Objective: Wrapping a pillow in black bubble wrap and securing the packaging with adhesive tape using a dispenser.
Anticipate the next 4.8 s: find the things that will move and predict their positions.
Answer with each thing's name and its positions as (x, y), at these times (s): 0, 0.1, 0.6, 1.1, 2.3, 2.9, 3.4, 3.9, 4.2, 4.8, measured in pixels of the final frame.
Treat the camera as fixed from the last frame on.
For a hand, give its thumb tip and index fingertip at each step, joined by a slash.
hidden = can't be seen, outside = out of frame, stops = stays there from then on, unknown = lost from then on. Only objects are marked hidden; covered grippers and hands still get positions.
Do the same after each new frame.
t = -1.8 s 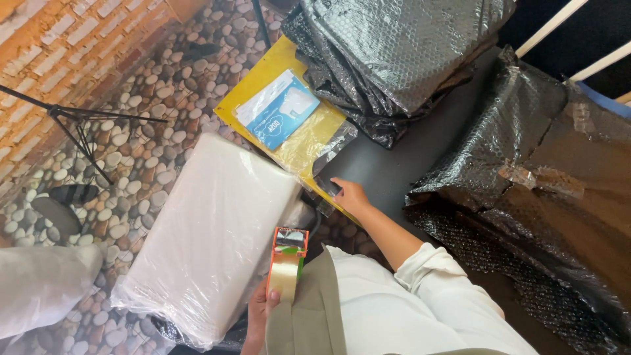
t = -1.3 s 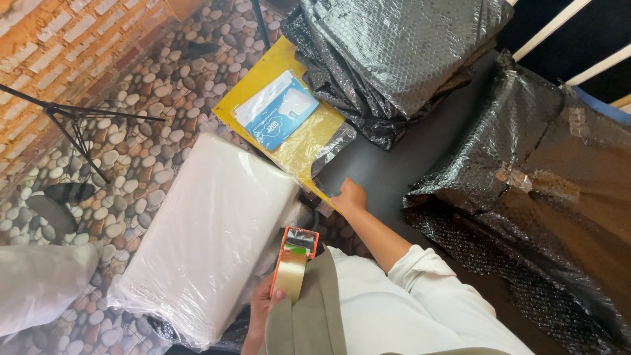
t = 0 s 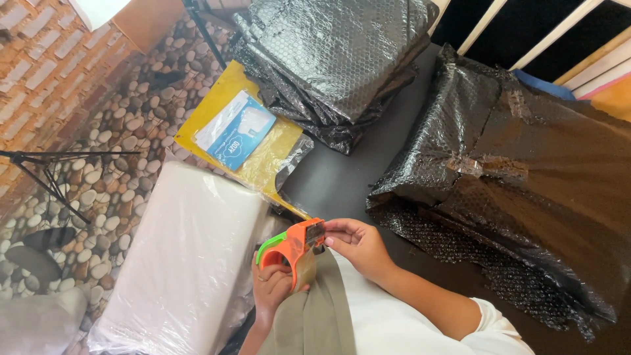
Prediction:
orange and green tape dispenser: (292, 254) (292, 254) (295, 251) (299, 251) (312, 248) (325, 247) (328, 248) (338, 246) (338, 248) (335, 259)
clear tape strip: hidden hidden hidden hidden hidden hidden hidden (377, 224) (389, 209) (377, 225)
left hand: (308, 279)/(287, 288) (308, 280)/(288, 286) (312, 277)/(288, 288) (317, 278)/(296, 288) (320, 274)/(295, 276) (324, 268)/(299, 277) (330, 269)/(304, 272) (337, 264)/(311, 266) (333, 263)/(323, 265) (322, 276)/(316, 277)
right hand: (327, 241)/(324, 227) (328, 242)/(324, 226) (332, 239)/(327, 225) (332, 234)/(332, 230) (346, 238)/(365, 232) (355, 240)/(357, 229) (364, 234)/(368, 231) (385, 216)/(389, 215) (405, 197)/(409, 194) (387, 217)/(391, 217)

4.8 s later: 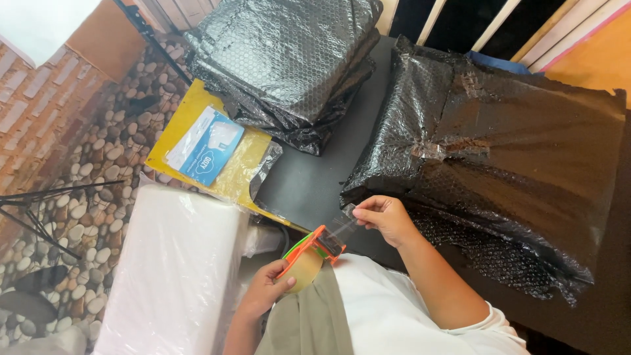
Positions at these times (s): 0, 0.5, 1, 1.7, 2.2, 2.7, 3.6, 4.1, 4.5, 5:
orange and green tape dispenser: (308, 259) (312, 265) (302, 275) (245, 292) (228, 303) (230, 289) (242, 273) stops
clear tape strip: (344, 221) (344, 229) (324, 248) (305, 229) (292, 226) (288, 233) (279, 235) hidden hidden hidden
left hand: (296, 278)/(291, 280) (301, 280)/(286, 286) (292, 298)/(289, 304) (244, 314)/(243, 320) (226, 324)/(229, 326) (224, 309)/(225, 316) (248, 298)/(232, 304) (253, 295)/(231, 300) stops
right hand: (354, 212)/(359, 211) (349, 220)/(355, 221) (325, 239)/(331, 241) (309, 231)/(309, 226) (296, 227)/(296, 223) (296, 228)/(307, 217) (277, 264)/(274, 256) (277, 259)/(274, 249) (279, 254)/(273, 249) (276, 250)/(278, 251)

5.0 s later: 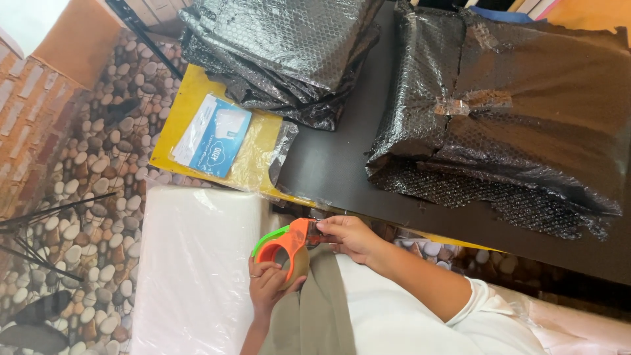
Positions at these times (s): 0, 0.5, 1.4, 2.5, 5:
orange and green tape dispenser: (286, 249) (286, 246) (297, 251) (312, 248) hidden
clear tape strip: hidden hidden hidden (344, 214) (334, 233)
left hand: (305, 275)/(283, 282) (292, 263)/(268, 286) (295, 270)/(287, 276) (308, 267)/(297, 272) unknown
right hand: (318, 225)/(320, 226) (316, 244)/(319, 245) (322, 245)/(333, 217) (349, 206)/(353, 203) (338, 224)/(339, 226)

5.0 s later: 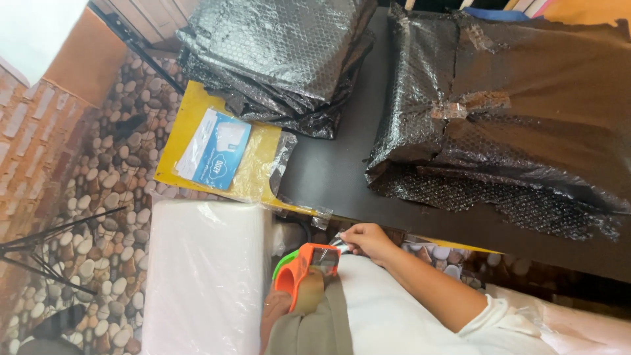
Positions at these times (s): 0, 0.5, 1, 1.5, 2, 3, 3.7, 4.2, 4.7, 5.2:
orange and green tape dispenser: hidden (277, 268) (283, 271) (289, 267) (289, 266) (290, 266) (295, 264) (308, 266) (315, 256) (319, 255)
clear tape strip: (338, 243) (338, 224) stops
clear tape strip: hidden hidden hidden hidden hidden hidden hidden hidden (339, 238) (342, 217)
right hand: (341, 234)/(343, 236) (343, 220)/(338, 216) (341, 218)/(343, 199) (341, 216)/(359, 205) (339, 211)/(338, 207) (323, 238)/(320, 236) (329, 258)/(335, 259) (329, 255)/(346, 257) (351, 231)/(373, 236) (349, 213)/(357, 201)

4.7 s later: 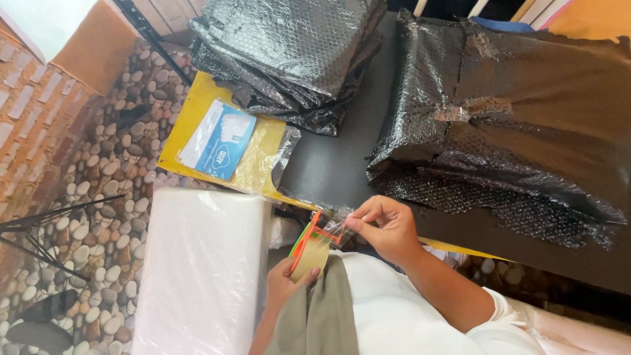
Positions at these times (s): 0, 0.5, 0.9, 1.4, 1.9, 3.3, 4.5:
orange and green tape dispenser: (314, 247) (317, 247) (317, 250) (310, 248) (314, 248) (283, 245) (288, 252)
clear tape strip: (338, 227) (342, 210) (342, 212) (339, 225) (342, 210) (361, 221) hidden
left hand: (318, 269)/(308, 273) (310, 268)/(293, 279) (309, 270)/(297, 279) (307, 268)/(289, 282) (306, 270)/(290, 282) (278, 265)/(284, 260) (298, 279)/(279, 286)
right hand: (350, 220)/(372, 226) (349, 206)/(357, 195) (348, 207)/(352, 197) (347, 220)/(353, 204) (345, 198)/(352, 186) (359, 217)/(361, 209) (328, 226)/(325, 219)

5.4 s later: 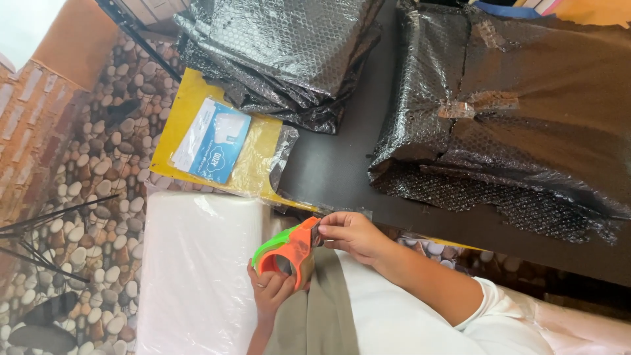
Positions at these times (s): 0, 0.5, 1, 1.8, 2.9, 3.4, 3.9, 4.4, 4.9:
orange and green tape dispenser: (288, 253) (290, 252) (293, 251) (304, 249) (311, 266) (299, 270) (263, 278) (242, 254) (200, 151)
clear tape strip: hidden hidden hidden (335, 236) (330, 235) (327, 225) (309, 174) (304, 176) (311, 177)
left hand: (291, 276)/(275, 272) (308, 275)/(286, 285) (301, 272)/(285, 284) (308, 269)/(291, 278) (309, 294)/(298, 291) (295, 295)/(281, 303) (262, 300)/(264, 288) (241, 274)/(243, 280) (220, 162)/(205, 170)
right hand: (320, 230)/(321, 228) (320, 241)/(321, 242) (320, 249)/(333, 240) (341, 228)/(364, 235) (330, 229)/(346, 226) (333, 223)/(347, 222) (299, 183)/(312, 174) (303, 184)/(312, 176) (323, 188)/(336, 174)

